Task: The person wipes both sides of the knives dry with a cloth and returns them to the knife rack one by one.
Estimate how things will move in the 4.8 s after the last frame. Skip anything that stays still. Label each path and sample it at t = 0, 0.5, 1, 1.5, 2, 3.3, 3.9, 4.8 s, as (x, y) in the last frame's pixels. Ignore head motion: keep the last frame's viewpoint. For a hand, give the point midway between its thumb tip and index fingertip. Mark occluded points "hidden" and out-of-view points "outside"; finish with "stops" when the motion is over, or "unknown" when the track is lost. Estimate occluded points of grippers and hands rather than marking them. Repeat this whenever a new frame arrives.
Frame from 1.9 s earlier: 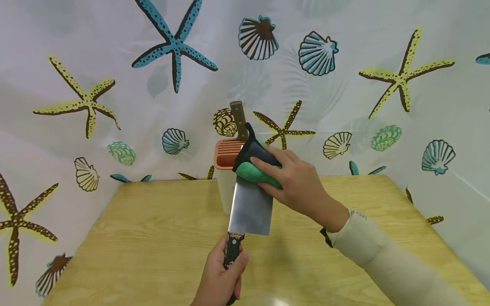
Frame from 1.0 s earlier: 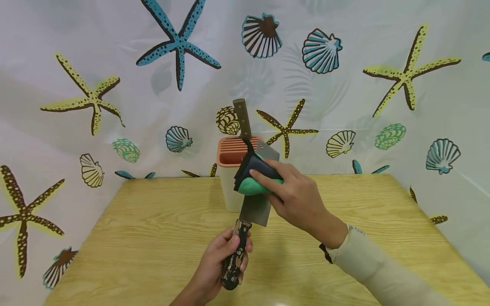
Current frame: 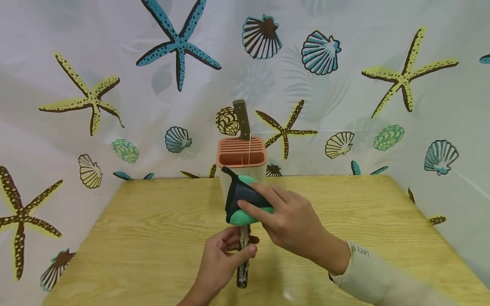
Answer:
steel cleaver with worn black handle: (247, 208) (254, 216) (245, 211) (248, 210) (245, 207) (253, 212) (253, 207) (266, 215)
green and dark blue cloth: (247, 200) (257, 157) (245, 198) (249, 158) (244, 180) (256, 186) (252, 176) (271, 161)
left hand: (255, 231) (263, 245) (257, 235) (257, 236) (256, 230) (265, 237) (263, 233) (271, 248)
right hand: (251, 202) (259, 164) (249, 198) (251, 166) (250, 182) (259, 189) (255, 183) (270, 166)

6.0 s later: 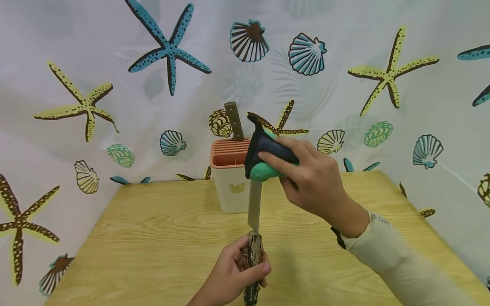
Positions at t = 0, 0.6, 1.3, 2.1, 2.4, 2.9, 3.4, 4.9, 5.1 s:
steel cleaver with worn black handle: (254, 216) (244, 207) (241, 209) (236, 209) (246, 215) (252, 217) (238, 208) (259, 221) (260, 222)
green and dark blue cloth: (269, 157) (258, 176) (257, 175) (245, 205) (249, 186) (256, 156) (240, 204) (249, 149) (254, 151)
left hand: (267, 250) (257, 233) (261, 236) (258, 236) (264, 243) (268, 247) (256, 235) (272, 252) (271, 254)
right hand: (269, 161) (262, 183) (263, 179) (251, 208) (256, 189) (261, 163) (242, 206) (252, 155) (254, 156)

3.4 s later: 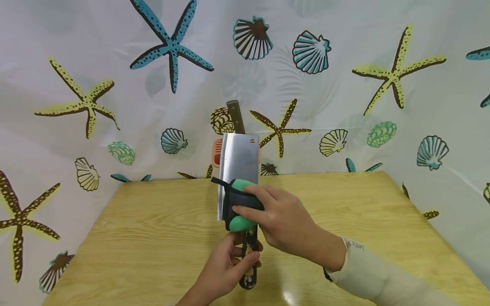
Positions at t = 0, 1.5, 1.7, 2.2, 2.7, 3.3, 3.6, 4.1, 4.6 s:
steel cleaver with worn black handle: (240, 208) (261, 221) (262, 222) (251, 213) (259, 216) (242, 206) (239, 206) (239, 207) (236, 202)
green and dark blue cloth: (244, 205) (254, 148) (260, 150) (234, 217) (269, 151) (254, 215) (261, 220) (283, 227) (309, 225)
left hand: (258, 236) (274, 253) (273, 255) (267, 245) (268, 245) (259, 239) (258, 236) (256, 238) (252, 234)
right hand: (244, 206) (254, 155) (257, 156) (235, 217) (267, 158) (256, 218) (261, 223) (279, 227) (303, 224)

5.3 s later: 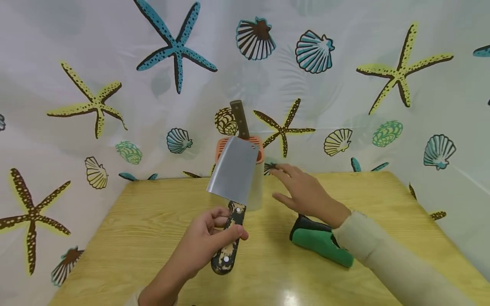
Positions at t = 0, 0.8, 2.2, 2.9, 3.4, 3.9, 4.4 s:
steel cleaver with worn black handle: (232, 193) (233, 147) (241, 122) (246, 138) stops
left hand: (242, 218) (238, 141) (247, 90) (253, 118) (252, 129) (249, 130) (238, 137)
right hand: (272, 183) (260, 161) stops

